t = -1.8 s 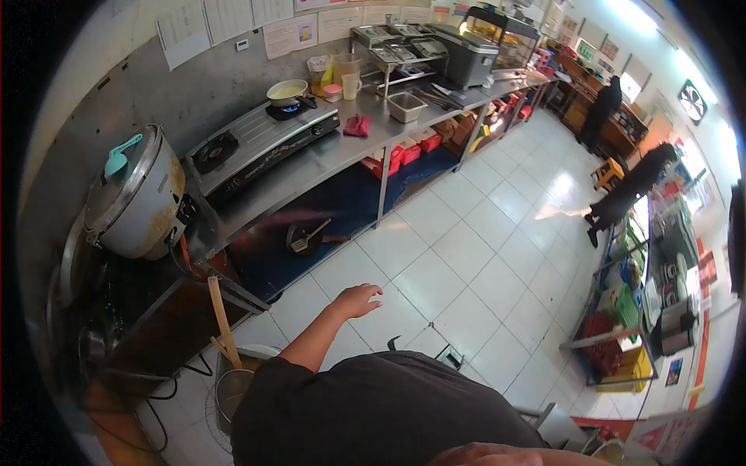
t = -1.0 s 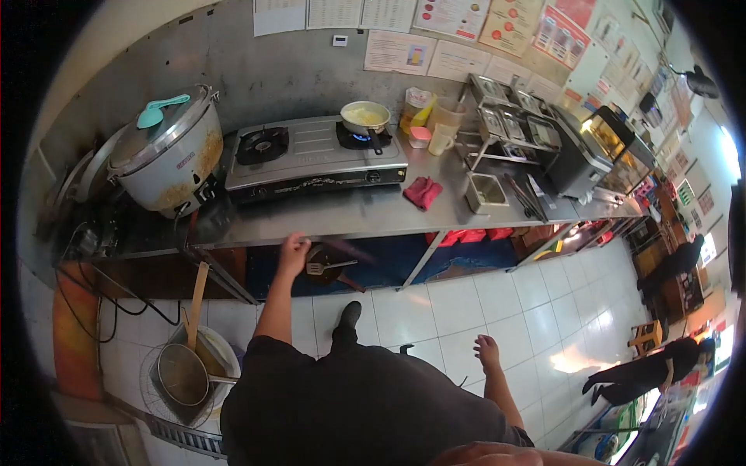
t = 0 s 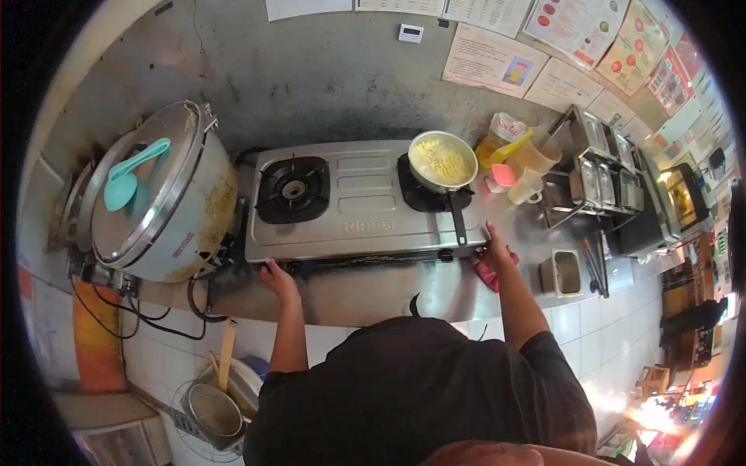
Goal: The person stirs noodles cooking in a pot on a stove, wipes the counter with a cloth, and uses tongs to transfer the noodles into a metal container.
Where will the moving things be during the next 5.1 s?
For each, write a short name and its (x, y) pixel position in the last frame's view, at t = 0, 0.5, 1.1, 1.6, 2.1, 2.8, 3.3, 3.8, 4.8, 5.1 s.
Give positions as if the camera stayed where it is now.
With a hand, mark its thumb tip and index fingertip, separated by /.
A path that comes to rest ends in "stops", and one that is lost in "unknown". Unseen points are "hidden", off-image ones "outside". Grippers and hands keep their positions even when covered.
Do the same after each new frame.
metal tongs: (596, 264) (596, 264) (596, 264) (596, 264) (596, 264) (616, 273) (597, 213) (492, 149) (475, 153) (472, 163)
left hand: (265, 257)/(265, 264) (264, 254)/(264, 265) (263, 251)/(266, 261) (299, 288)/(279, 286) (355, 310)/(328, 314) (376, 319)/(354, 317) (367, 302)/(355, 294) (358, 301)/(347, 292) stops
right hand: (488, 224)/(479, 230) (480, 231)/(470, 234) (481, 232)/(483, 234) (577, 269)/(582, 264) (600, 279)/(614, 274) (614, 290)/(617, 290) (617, 255)/(628, 228) (537, 161)/(525, 132) (506, 153)/(497, 134) (500, 171)/(503, 162)

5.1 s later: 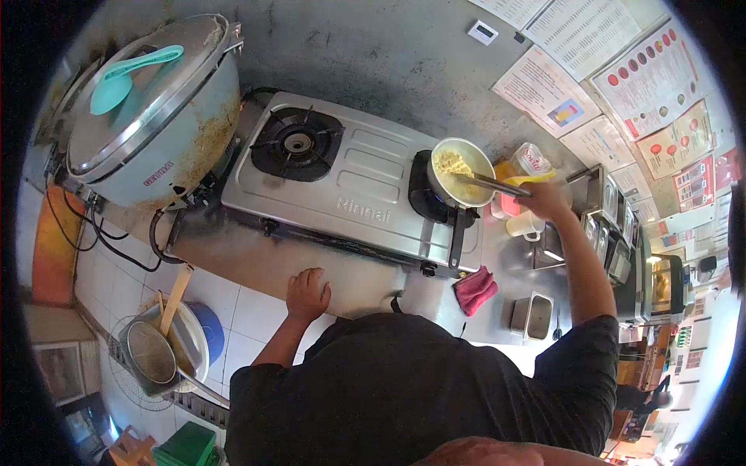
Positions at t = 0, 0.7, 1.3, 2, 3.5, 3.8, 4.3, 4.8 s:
metal tongs: (492, 184) (519, 194) (503, 195) (492, 189) (500, 294) (503, 308) stops
left hand: (327, 286)/(320, 272) (327, 286)/(320, 272) (327, 286)/(320, 271) (325, 286)/(319, 271) (333, 291)/(327, 278) (375, 313)/(378, 293) (439, 340)/(443, 323) (461, 376)/(456, 360)
right hand: (517, 203)/(523, 195) (536, 215)/(543, 207) (525, 215)/(532, 199) (527, 208)/(532, 195) (490, 322)/(509, 322) (484, 350)/(502, 341) (430, 439)/(431, 440) (445, 445)/(442, 446)

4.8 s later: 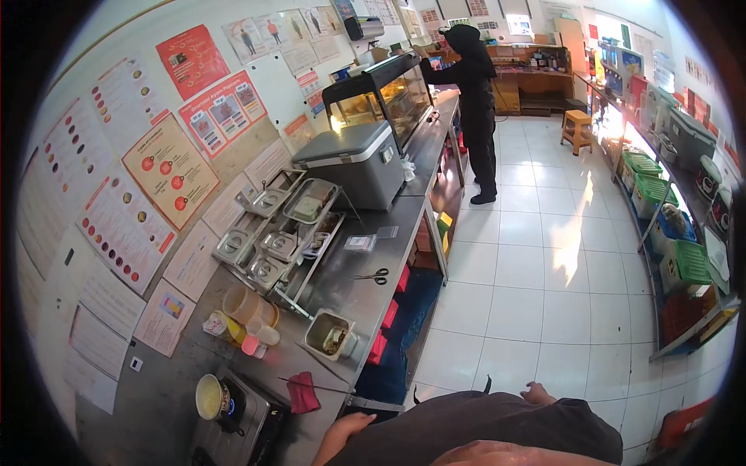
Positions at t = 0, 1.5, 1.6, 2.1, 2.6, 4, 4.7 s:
metal tongs: (318, 375) (318, 375) (318, 375) (318, 375) (317, 378) (306, 367) (297, 348)
black-handled scissors: (374, 276) (374, 276) (374, 276) (374, 276) (374, 276) (386, 239) (385, 226)

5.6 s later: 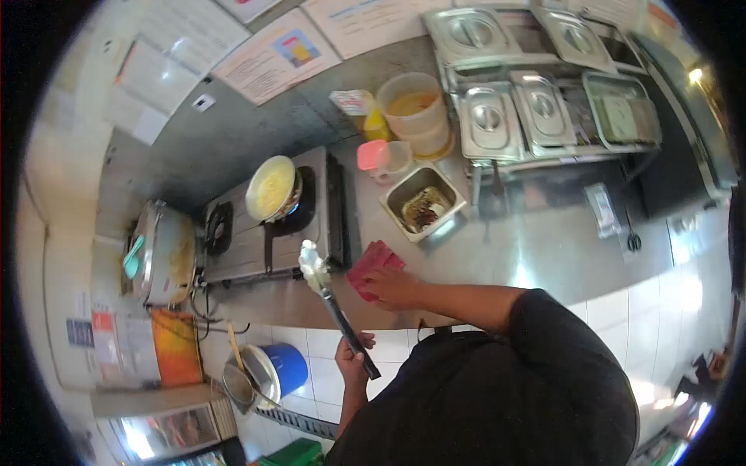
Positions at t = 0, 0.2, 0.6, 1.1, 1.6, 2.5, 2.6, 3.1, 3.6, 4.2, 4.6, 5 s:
metal tongs: (337, 309) (335, 296) (328, 280) (333, 290) (323, 293) (538, 247) (605, 239) (632, 242) (595, 246) (519, 261) (506, 262) (430, 294)
red cloth: (374, 268) (380, 267) (564, 309) (437, 306) (502, 235) (645, 279) (658, 267) (619, 314) (582, 213) (583, 245) stops
left hand: (361, 352)/(359, 332) (347, 342)/(347, 323) (336, 324)/(342, 305) (348, 316)/(359, 294) (332, 319)/(339, 295) (445, 299)/(439, 261) (491, 292)/(484, 254) (552, 290)/(539, 267) (532, 310)/(521, 286) (491, 325)/(477, 303) (446, 322)/(444, 297) (406, 328)/(408, 304)
right hand: (375, 302)/(368, 288) (373, 288)/(369, 275) (551, 308)/(562, 304) (440, 320)/(433, 300) (501, 229)/(510, 218) (651, 291)/(653, 285) (661, 281)/(664, 274) (635, 299)/(625, 291) (592, 227)/(589, 213) (590, 241)/(592, 240) (586, 240)/(585, 236) (587, 248)/(585, 245)

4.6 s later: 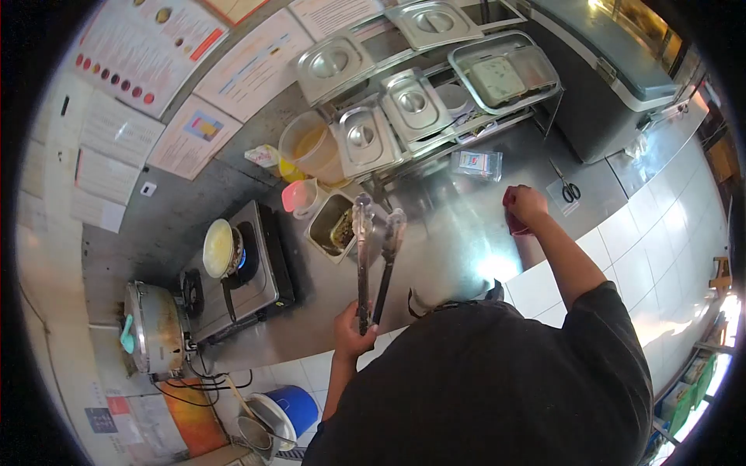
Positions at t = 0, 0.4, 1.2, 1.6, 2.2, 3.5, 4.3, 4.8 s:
metal tongs: (375, 263) (349, 285) (306, 314) (294, 321) (291, 311) (298, 306) (374, 292) (376, 287)
red cloth: (514, 211) (514, 214) (514, 234) (515, 230) (514, 233) (561, 259) (474, 261) (448, 271)
left hand: (375, 326)/(368, 305) (347, 340)/(344, 318) (318, 359)/(315, 343) (308, 362)/(308, 348) (305, 354)/(307, 339) (310, 355)/(302, 336) (367, 328)/(363, 311) (373, 326)/(365, 306)
right hand: (509, 209)/(508, 206) (512, 217)/(510, 214) (513, 216)/(515, 217) (514, 211)/(517, 211) (511, 213)/(514, 212) (558, 257)/(559, 254) (473, 281)/(483, 250) (418, 309)/(422, 296)

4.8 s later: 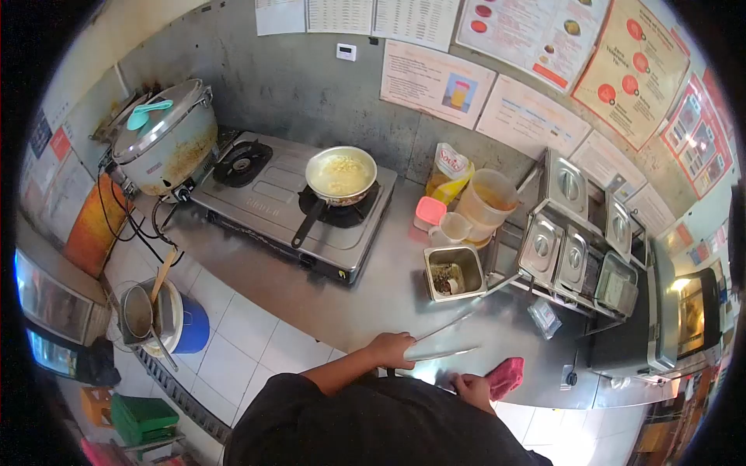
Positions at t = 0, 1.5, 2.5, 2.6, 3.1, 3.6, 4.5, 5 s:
metal tongs: (441, 340) (502, 294) (359, 162) (362, 164) (366, 169) (368, 170) (369, 147) (372, 146)
small open metal container with seasoning: (453, 274) (403, 305) (389, 303) stops
yellow noodles: (342, 177) (342, 177) (342, 177) (342, 177) (340, 175) (329, 167) (326, 137) (329, 134)
left hand: (411, 366)/(412, 344) (369, 306)/(369, 312) (291, 300)/(291, 293) (291, 300)/(291, 293) (289, 300)/(289, 294) (290, 301)/(289, 295) (291, 301)/(291, 296) (350, 302)/(351, 304)
right hand: (455, 379)/(459, 372) (461, 339)/(483, 304) (402, 167)/(386, 134) (398, 167)/(386, 136) (387, 177)/(390, 158) (376, 179)/(389, 174) (377, 164)/(390, 161) (377, 163)/(393, 160)

